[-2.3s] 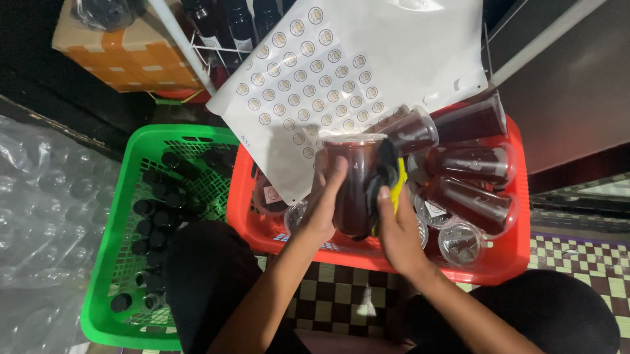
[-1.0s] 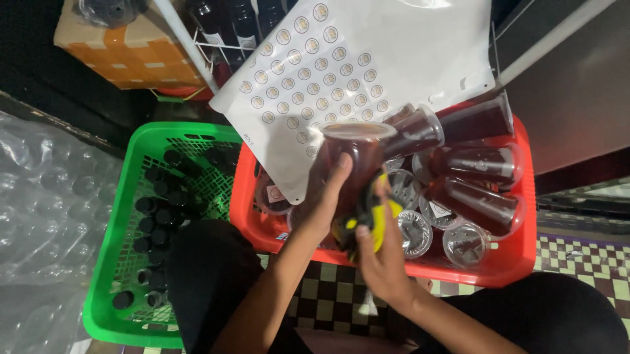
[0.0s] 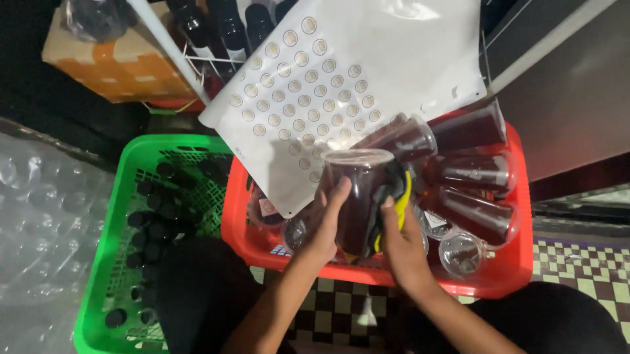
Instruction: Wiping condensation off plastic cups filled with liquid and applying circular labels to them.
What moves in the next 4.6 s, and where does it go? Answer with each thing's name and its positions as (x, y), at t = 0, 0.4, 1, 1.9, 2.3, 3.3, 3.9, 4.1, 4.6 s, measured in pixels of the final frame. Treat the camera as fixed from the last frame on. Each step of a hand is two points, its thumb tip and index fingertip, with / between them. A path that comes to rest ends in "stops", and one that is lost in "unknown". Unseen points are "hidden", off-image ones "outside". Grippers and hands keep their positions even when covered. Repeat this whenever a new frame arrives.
sealed plastic cup of dark tea: (356, 201) (348, 186) (345, 197) (343, 202) (337, 179) (334, 185) (342, 189) (334, 186) (327, 181)
yellow and dark gray cloth: (391, 205) (371, 211) (380, 201) (381, 201) (395, 186) (374, 240) (395, 192) (385, 210) (381, 197)
left hand: (347, 182)/(338, 161) (357, 162)/(325, 140) (338, 172)/(340, 155) (318, 170)/(348, 161) (305, 156)/(335, 150) (336, 183)/(355, 173) (349, 182)/(356, 170) (345, 175)/(341, 165) (338, 175)/(338, 165)
right hand: (388, 201)/(373, 194) (349, 231)/(379, 184) (372, 199)/(368, 176) (373, 216)/(378, 182) (395, 198)/(392, 170) (338, 260)/(325, 253) (398, 181)/(380, 169) (368, 216)/(379, 175) (383, 197)/(380, 187)

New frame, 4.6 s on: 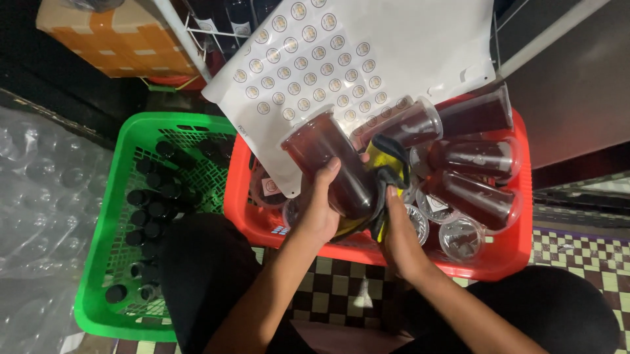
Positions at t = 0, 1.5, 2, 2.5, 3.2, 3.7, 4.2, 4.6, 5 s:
sealed plastic cup of dark tea: (332, 165) (345, 166) (336, 159) (371, 188) (367, 189) (334, 169) (332, 164) (331, 163) (335, 172)
yellow and dark gray cloth: (386, 183) (433, 158) (373, 181) (407, 143) (406, 150) (353, 185) (355, 191) (358, 193) (380, 185)
left hand: (344, 159)/(343, 150) (378, 164)/(350, 148) (312, 145)/(331, 135) (381, 165)/(368, 137) (379, 174)/(368, 157) (320, 148)/(336, 144) (333, 147)/(329, 156) (324, 147)/(357, 140) (317, 144)/(320, 138)
right hand: (388, 182)/(384, 173) (436, 163)/(471, 152) (370, 206)/(380, 163) (403, 152)/(396, 135) (415, 175)/(402, 156) (358, 208)/(355, 167) (355, 214)/(367, 166) (377, 216)/(372, 171) (392, 186)/(376, 159)

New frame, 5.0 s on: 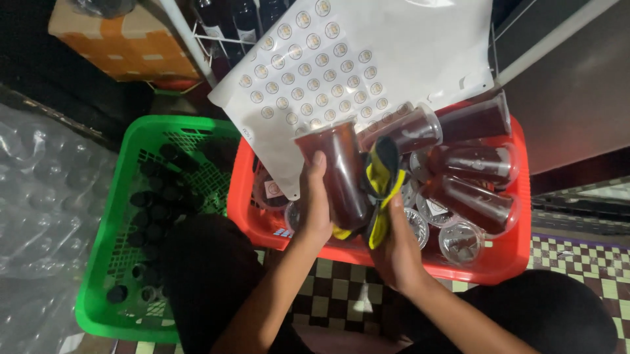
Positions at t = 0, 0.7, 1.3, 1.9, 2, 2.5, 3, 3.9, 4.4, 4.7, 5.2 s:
sealed plastic cup of dark tea: (338, 175) (335, 167) (347, 161) (352, 172) (357, 178) (344, 162) (366, 179) (366, 177) (357, 178) (372, 183) (367, 182)
yellow and dark gray cloth: (382, 189) (366, 199) (409, 168) (380, 188) (392, 174) (377, 193) (400, 167) (403, 168) (389, 181) (446, 160) (406, 161)
left hand: (320, 148)/(323, 143) (316, 154)/(348, 150) (381, 186)/(348, 140) (368, 179)/(357, 143) (358, 189)/(363, 148) (366, 175)/(326, 128) (386, 195)/(365, 149) (381, 189)/(365, 147) (374, 191)/(365, 147) (384, 200)/(378, 151) (385, 198)/(372, 154)
right hand: (393, 189)/(378, 163) (368, 221)/(379, 182) (403, 181)/(412, 151) (377, 210)/(373, 179) (393, 197)/(392, 168) (378, 211)/(369, 175) (401, 188)/(394, 145) (411, 189)/(399, 143) (383, 193)/(382, 159) (451, 163)/(454, 143) (415, 169)/(417, 143)

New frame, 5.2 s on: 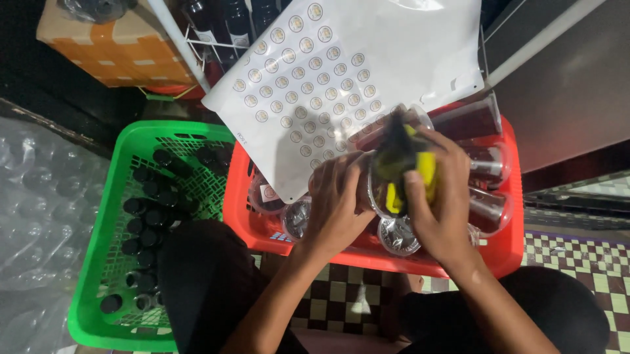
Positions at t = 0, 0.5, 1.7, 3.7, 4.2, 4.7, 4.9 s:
yellow and dark gray cloth: (403, 163) (398, 163) (391, 170) (416, 192) (416, 192) (416, 192) (411, 192)
left hand: (382, 200)/(368, 157) (375, 189)/(368, 155) (375, 193)/(368, 159) (359, 167)/(363, 159) (370, 179)/(380, 153) (359, 181)/(361, 163) (363, 180)/(363, 160)
right hand: (412, 171)/(413, 146) (409, 176)/(410, 150) (392, 188)/(390, 164) unknown

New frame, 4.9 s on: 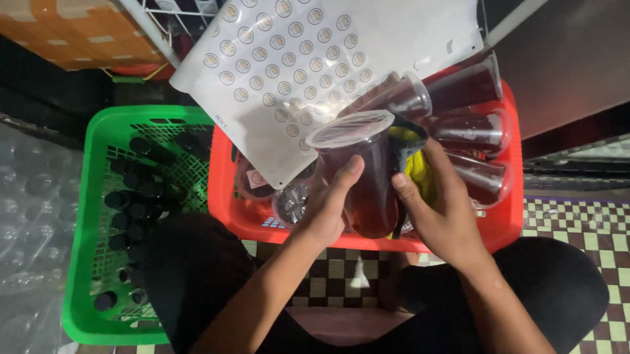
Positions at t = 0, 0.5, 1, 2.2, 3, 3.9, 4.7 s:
sealed plastic cup of dark tea: (362, 175) (349, 172) (348, 166) (357, 164) (335, 154) (356, 175) (361, 174)
yellow and dark gray cloth: (411, 171) (403, 170) (392, 163) (405, 177) (380, 195) (415, 182) (413, 180)
left hand: (358, 162)/(356, 139) (356, 122)/(331, 119) (352, 127)/(331, 114) (371, 140)/(353, 117) (331, 139)/(329, 113) (326, 139)/(354, 130) (323, 147)/(345, 141)
right hand: (397, 176)/(406, 131) (393, 182)/(408, 147) (382, 179)/(376, 157) (400, 184)/(408, 157) (380, 208)/(370, 181) (413, 180)/(411, 174) (411, 179)/(409, 168)

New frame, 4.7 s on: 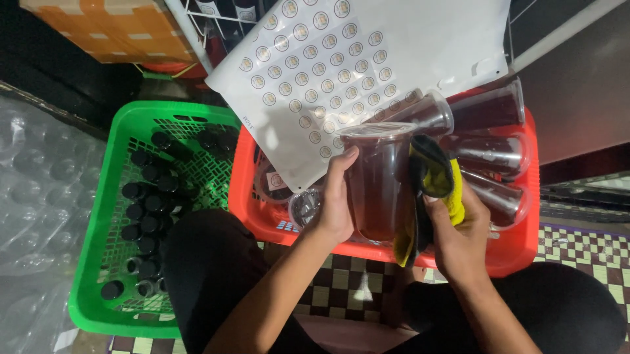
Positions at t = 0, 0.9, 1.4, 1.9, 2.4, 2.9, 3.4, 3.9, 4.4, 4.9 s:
sealed plastic cup of dark tea: (378, 183) (379, 182) (378, 180) (378, 180) (397, 175) (381, 179) (370, 171) (395, 184) (381, 174) (374, 171)
yellow and dark gray cloth: (431, 193) (430, 192) (421, 196) (422, 196) (444, 186) (420, 199) (405, 213) (434, 198) (412, 216) (401, 220)
left hand: (344, 154)/(365, 150) (345, 153)/(358, 149) (366, 148)/(362, 141) (364, 153)/(358, 142) (414, 180)/(391, 144) (397, 149)/(375, 139) (368, 139)/(367, 135) (392, 169)/(372, 143) (372, 142)/(352, 138) (363, 149)/(342, 132)
right hand: (430, 192)/(428, 181) (429, 194)/(427, 183) (413, 198)/(418, 180) (413, 199)/(419, 177) (435, 190)/(441, 173) (415, 208)/(418, 181) (406, 225)/(396, 198) (434, 200)/(439, 172) (408, 221)/(401, 198) (394, 228)/(390, 206)

